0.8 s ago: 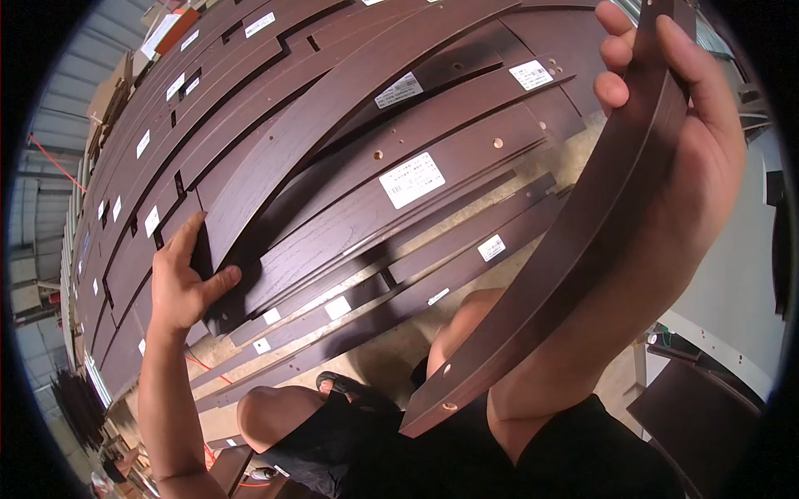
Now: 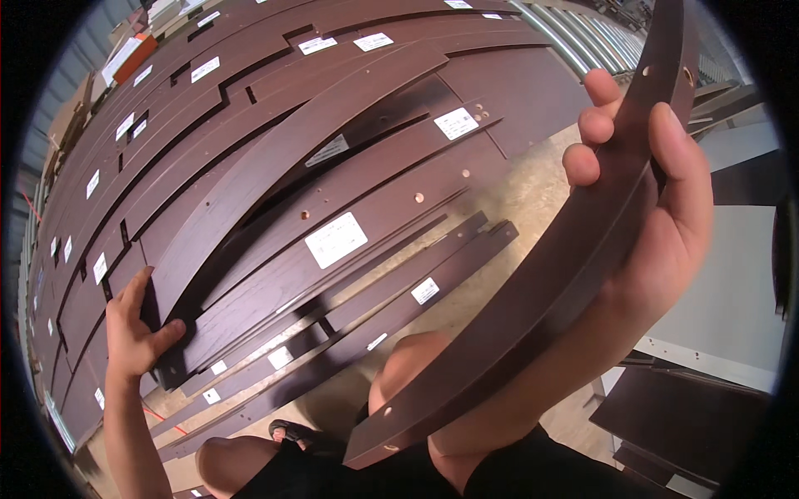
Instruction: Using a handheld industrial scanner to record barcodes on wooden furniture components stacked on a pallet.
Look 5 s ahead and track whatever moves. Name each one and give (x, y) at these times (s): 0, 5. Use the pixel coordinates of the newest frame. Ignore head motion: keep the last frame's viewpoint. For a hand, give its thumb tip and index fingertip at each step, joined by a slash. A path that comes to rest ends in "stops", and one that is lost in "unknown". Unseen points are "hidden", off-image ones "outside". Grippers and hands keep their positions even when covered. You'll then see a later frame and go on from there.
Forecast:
plain brown plank: (268, 162) (159, 452)
left hand: (176, 333)/(151, 271) outside

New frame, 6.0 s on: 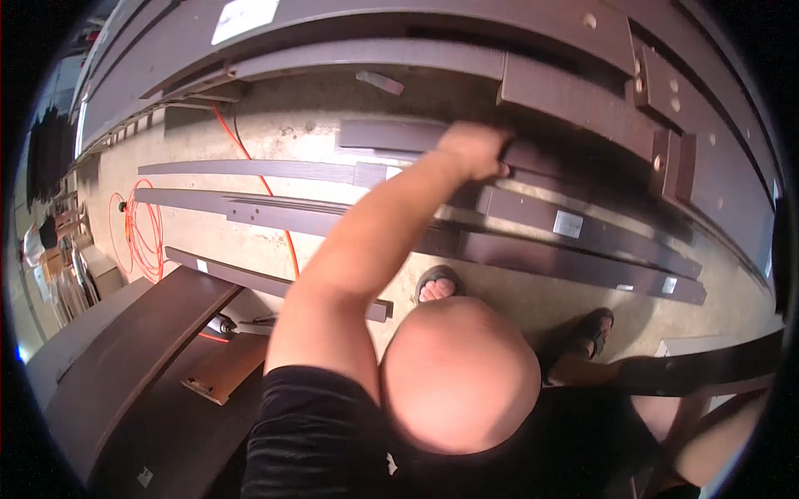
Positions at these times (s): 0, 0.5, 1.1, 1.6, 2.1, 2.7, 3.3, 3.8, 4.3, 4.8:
black and yellow barcode scanner: hidden hidden hidden hidden (715, 304) (709, 283) (698, 289) (734, 290) hidden hidden
long brown plank with label and holes: hidden hidden hidden (698, 73) (622, 292) (729, 341) (683, 331) (671, 319) hidden (83, 160)
plain brown plank: (468, 147) (480, 161) (481, 157) (483, 154) (471, 158) stops
left hand: (504, 175)/(506, 136) (500, 174)/(509, 153) (502, 175)/(518, 158) (510, 181)/(516, 158) (542, 436)/(502, 376) (401, 278)/(501, 134) (370, 272)/(340, 209) (433, 276)/(421, 215) (195, 158)/(185, 169) (147, 139)/(153, 150)

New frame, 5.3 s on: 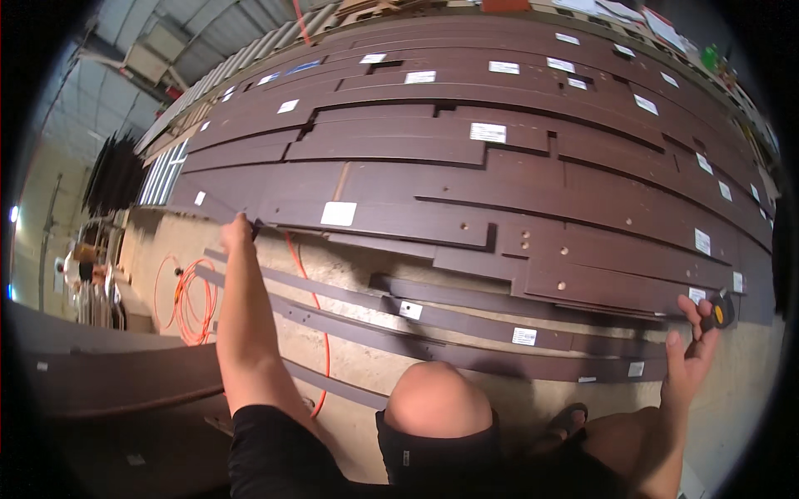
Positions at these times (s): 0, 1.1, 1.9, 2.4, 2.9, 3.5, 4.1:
black and yellow barcode scanner: (720, 311) (690, 321) (702, 319) (704, 326) (708, 334) (726, 331) (597, 377)
short brown plank with two holes: (390, 148) (418, 126) (573, 273) (573, 274) (575, 278) (439, 156) (349, 223)
left hand: (243, 209)/(237, 216) (329, 166)/(345, 131) (526, 298)/(548, 317) (528, 298)/(545, 318) (529, 303)/(542, 324) (388, 167)/(414, 177) (342, 256)/(333, 250)
right hand: (676, 337)/(700, 302) (655, 350)/(664, 320) (685, 341)/(688, 328) (687, 353)/(689, 335) (688, 361)/(691, 338) (704, 366)/(710, 320) (597, 423)/(616, 400)

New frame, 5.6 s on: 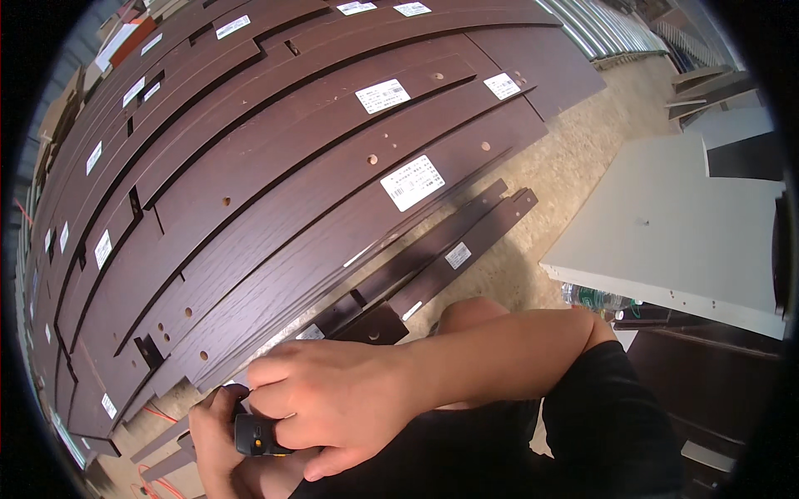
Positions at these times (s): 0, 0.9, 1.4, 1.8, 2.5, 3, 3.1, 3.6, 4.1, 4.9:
black and yellow barcode scanner: (258, 434) (310, 388) (302, 359) (297, 371) (297, 338) (390, 231) (399, 212) (420, 172) (453, 138) (427, 193)
short brown plank with two holes: (293, 356) (262, 408) (267, 395) (263, 402) (260, 407) (296, 395) (300, 393) (299, 397) (273, 415) (107, 397)
left hand: (257, 417)/(241, 397) (295, 424)/(256, 387) (294, 420)/(256, 383) (290, 422)/(257, 389) (290, 420)/(259, 392) (307, 436)/(281, 395) (309, 440)/(284, 396) (304, 446)/(275, 407) (277, 452)/(246, 410) (122, 411)/(104, 376)
right hand: (323, 472)/(306, 436) (349, 454)/(327, 411) (334, 434)/(321, 370) (322, 437)/(317, 376) (324, 406)/(319, 360) (395, 297)/(396, 252) (409, 278)/(401, 236) (442, 223)/(416, 192) (473, 187)/(442, 163) (443, 254)/(410, 225)

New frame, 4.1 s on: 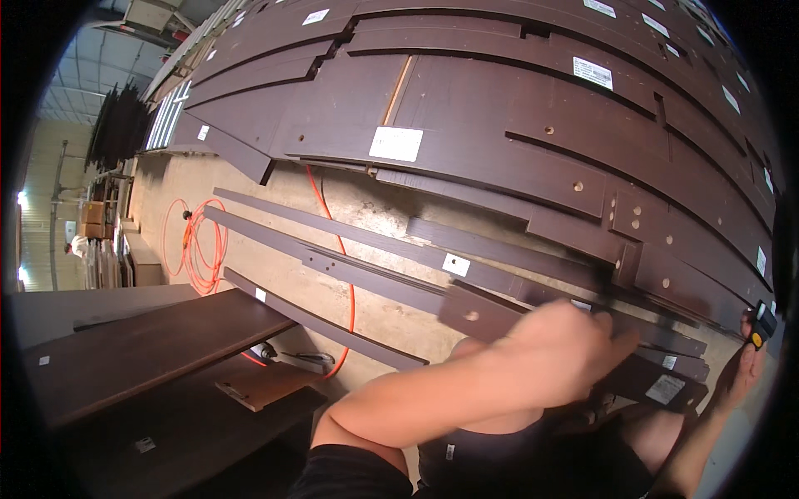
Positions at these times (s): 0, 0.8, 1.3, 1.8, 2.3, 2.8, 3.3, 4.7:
black and yellow barcode scanner: (762, 324) (764, 346) (751, 366) (754, 386) (744, 388) (690, 349) (684, 348) (712, 403)
short brown plank with two holes: (577, 353) (502, 152) (527, 154) stops
medium brown plank with label: (512, 46) (512, 46) (511, 47) (659, 109) (756, 279) (675, 381) (667, 379) (747, 324)
left hand: (576, 391)/(607, 340) (397, 165)/(417, 117) (489, 70)/(515, 35) (590, 105)/(637, 66) (682, 240)/(735, 213) (581, 392)/(647, 327) (495, 371)/(540, 308) (689, 326)/(711, 280)
right hand: (748, 353)/(748, 326) (752, 373)/(747, 347) (738, 399)/(729, 370) (728, 409)/(740, 382) (721, 407)/(732, 402) (673, 403)/(680, 381) (670, 394)/(681, 379) (685, 448)/(708, 423)

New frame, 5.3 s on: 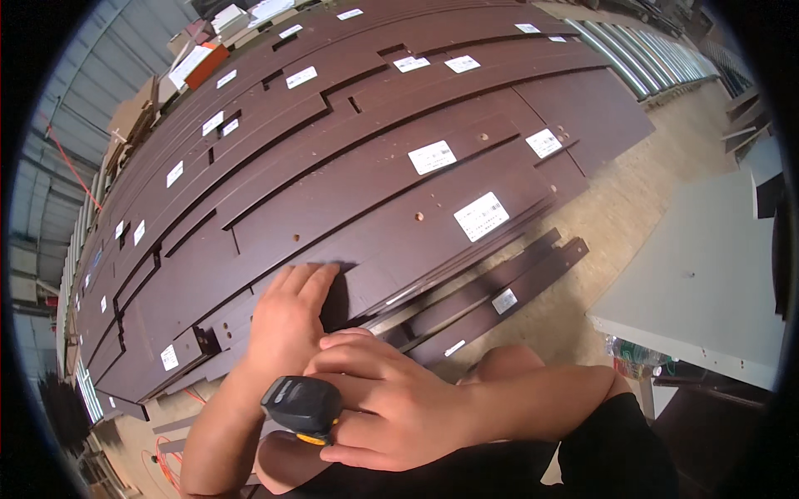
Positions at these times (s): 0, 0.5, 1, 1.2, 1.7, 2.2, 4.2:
black and yellow barcode scanner: (302, 407) (300, 386) (315, 341) (381, 273) (550, 102) (528, 96) hidden
very long brown plank: (378, 125) (396, 110) (412, 103) (341, 151) (275, 187) (270, 192) (305, 270)
left hand: (356, 327)/(326, 267) (273, 218)/(271, 181) (229, 228)/(238, 183) (165, 287)/(183, 264) (93, 365)/(95, 358) (85, 376)/(88, 364) unknown
right hand: (336, 461)/(337, 428) (330, 442)/(328, 407) (329, 409)/(319, 366) (358, 335)/(360, 294) (527, 119)/(533, 144) (513, 114)/(524, 137) (624, 162)/(624, 99)

